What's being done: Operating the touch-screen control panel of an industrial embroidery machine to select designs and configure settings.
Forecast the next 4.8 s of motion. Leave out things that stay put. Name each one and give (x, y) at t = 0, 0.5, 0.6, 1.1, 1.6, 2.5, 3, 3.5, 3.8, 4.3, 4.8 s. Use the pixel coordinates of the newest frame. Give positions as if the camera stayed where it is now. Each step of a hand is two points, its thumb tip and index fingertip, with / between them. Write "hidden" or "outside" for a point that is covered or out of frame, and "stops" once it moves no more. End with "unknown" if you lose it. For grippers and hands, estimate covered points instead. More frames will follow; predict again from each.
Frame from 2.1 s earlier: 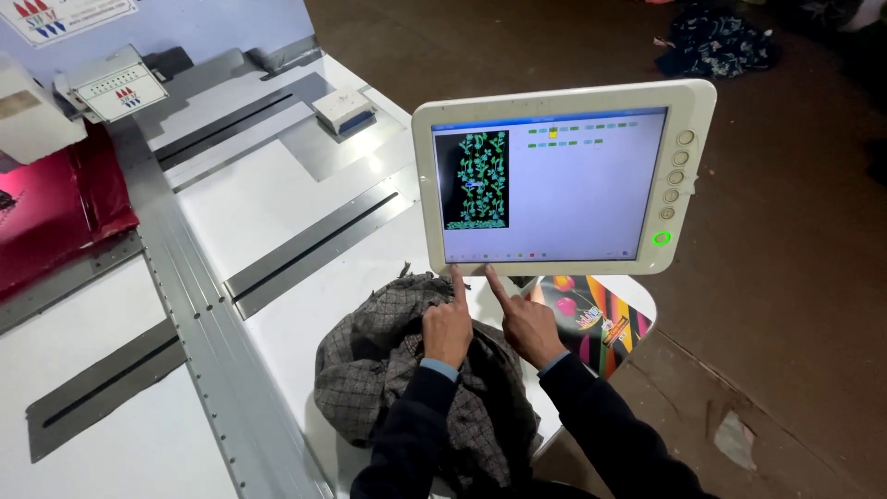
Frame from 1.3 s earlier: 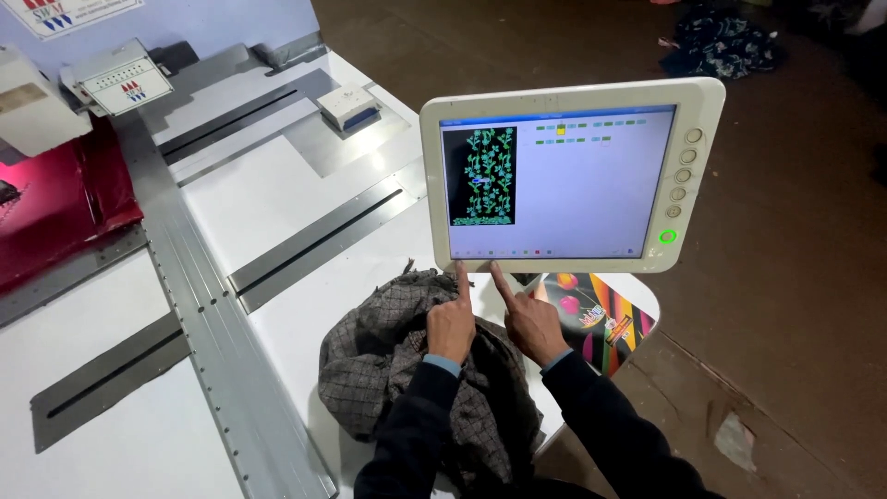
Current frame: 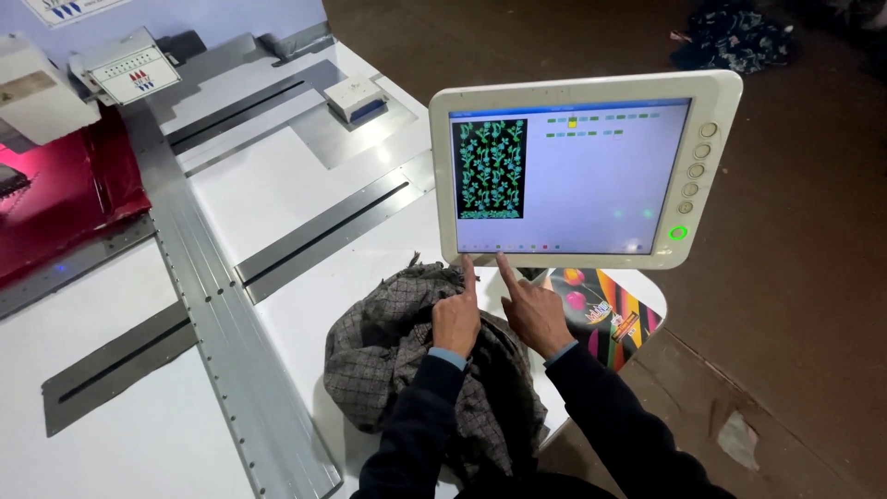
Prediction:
right hand: (505, 303)/(499, 255) (504, 302)/(497, 256) (505, 303)/(497, 256) (511, 305)/(499, 260) (514, 304)/(496, 260) (515, 309)/(508, 261) (544, 298)/(551, 263) (583, 292)/(599, 260) (609, 288)/(628, 251) (603, 296)/(622, 261) (602, 298)/(622, 261)

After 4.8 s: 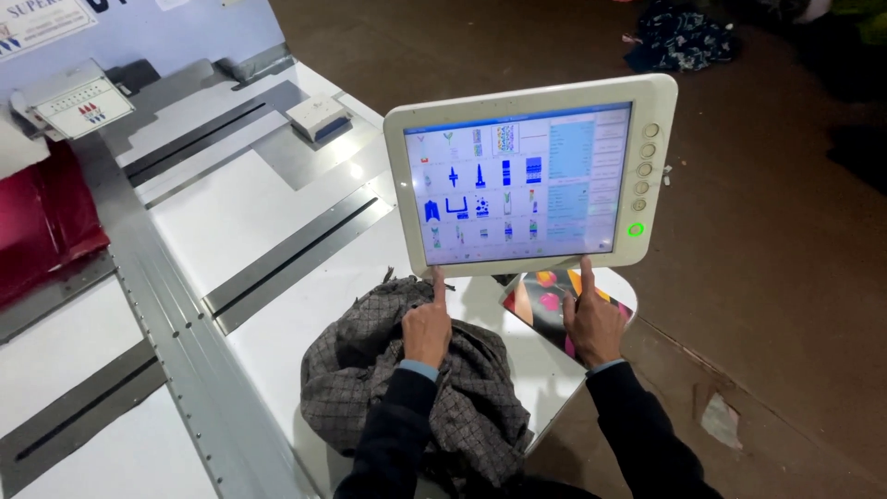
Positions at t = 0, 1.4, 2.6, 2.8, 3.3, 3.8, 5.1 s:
left hand: (433, 310)/(435, 268) (523, 274)/(493, 222) (354, 347)/(304, 303) (237, 429)/(164, 393) outside outside outside
right hand: (569, 297)/(584, 259) (512, 285)/(522, 235) (362, 355)/(339, 291) (251, 436)/(200, 371) outside outside outside

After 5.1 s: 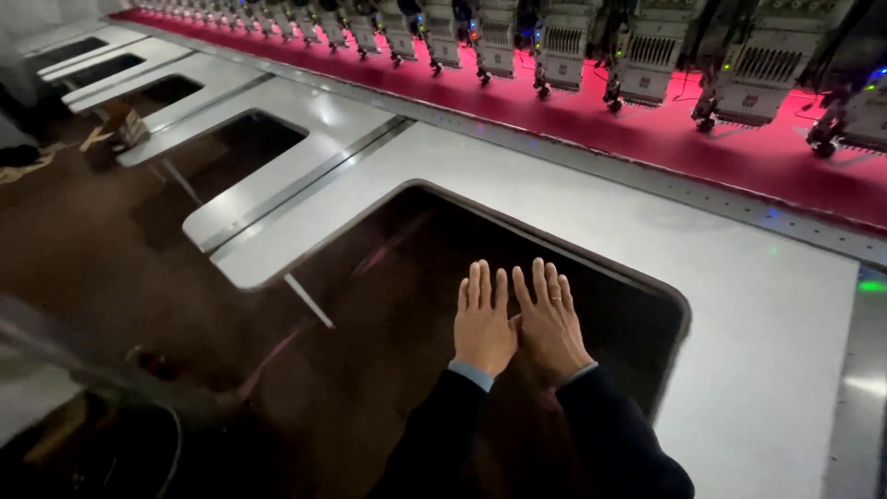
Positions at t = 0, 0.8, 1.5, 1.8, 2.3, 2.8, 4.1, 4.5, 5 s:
left hand: (523, 318)/(504, 273) (466, 158)/(447, 134) (462, 101)/(454, 86) (469, 93)/(464, 74) (473, 76)/(474, 62) (481, 83)/(482, 68) (479, 83)/(480, 69) (475, 85)/(478, 74) (469, 85)/(472, 67)
right hand: (516, 327)/(515, 273) (464, 168)/(462, 133) (461, 110)/(464, 85) (466, 99)/(471, 75) (476, 79)/(478, 62) (481, 87)/(484, 67) (474, 100)/(478, 67) (470, 90)/(473, 67) (461, 86)/(467, 60)

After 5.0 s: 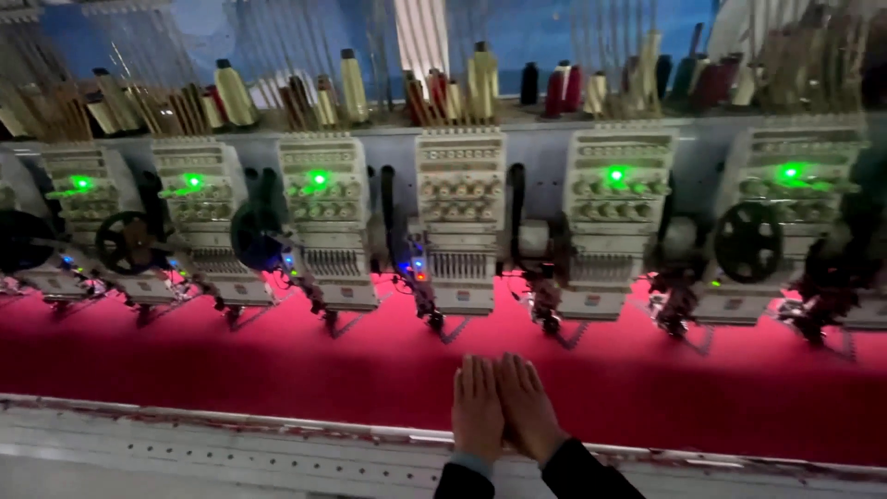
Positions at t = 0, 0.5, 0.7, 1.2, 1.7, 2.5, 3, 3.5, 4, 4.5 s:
left hand: (499, 397)/(489, 360) (492, 404)/(479, 362) (509, 420)/(495, 369) (582, 457)/(583, 409) outside/(671, 475) outside unknown
right hand: (492, 412)/(493, 362) (486, 417)/(487, 364) (500, 426)/(502, 372) (582, 483)/(590, 409) outside outside unknown

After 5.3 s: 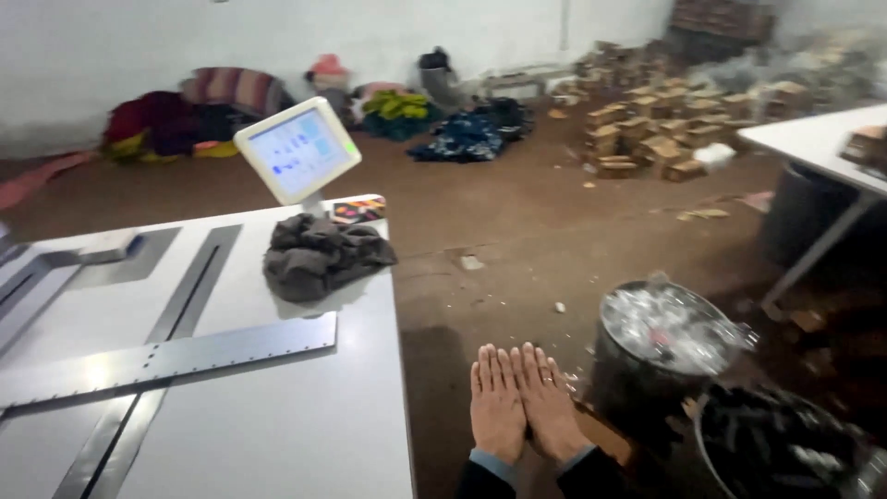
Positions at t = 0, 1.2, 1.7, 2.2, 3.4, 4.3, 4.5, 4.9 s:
left hand: (515, 387)/(503, 351) (389, 204)/(377, 189) (358, 184)/(343, 170) (339, 174)/(323, 169) (328, 165)/(311, 159) (325, 167)/(308, 165) (325, 170)/(309, 167) (332, 157)/(317, 150)
right hand: (523, 404)/(513, 354) (394, 212)/(384, 180) (365, 189)/(350, 162) (341, 184)/(328, 167) (334, 180)/(316, 155) (326, 180)/(311, 165) (332, 183)/(312, 167) (339, 171)/(318, 149)

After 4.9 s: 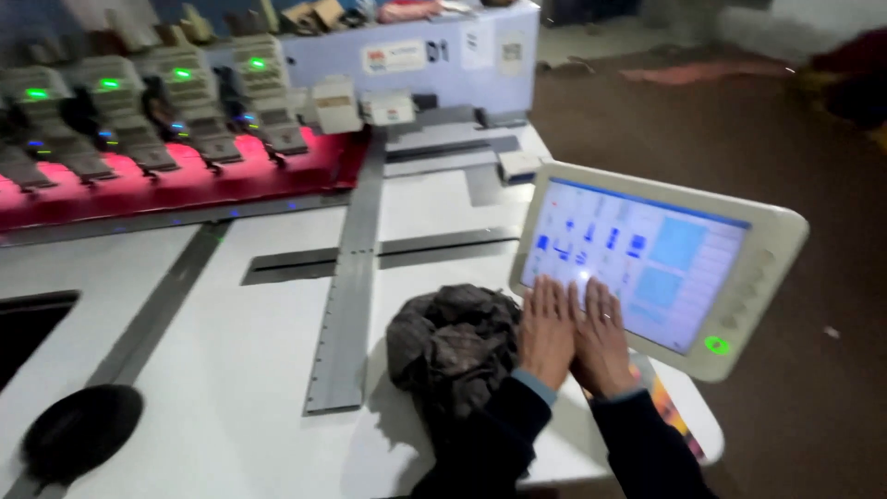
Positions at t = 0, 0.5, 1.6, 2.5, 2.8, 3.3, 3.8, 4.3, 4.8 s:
left hand: (568, 319)/(561, 286) (573, 326)/(571, 289) (430, 395)/(416, 351) outside outside outside outside outside outside
right hand: (569, 346)/(572, 287) (572, 354)/(580, 292) (438, 412)/(424, 351) outside outside outside outside outside outside

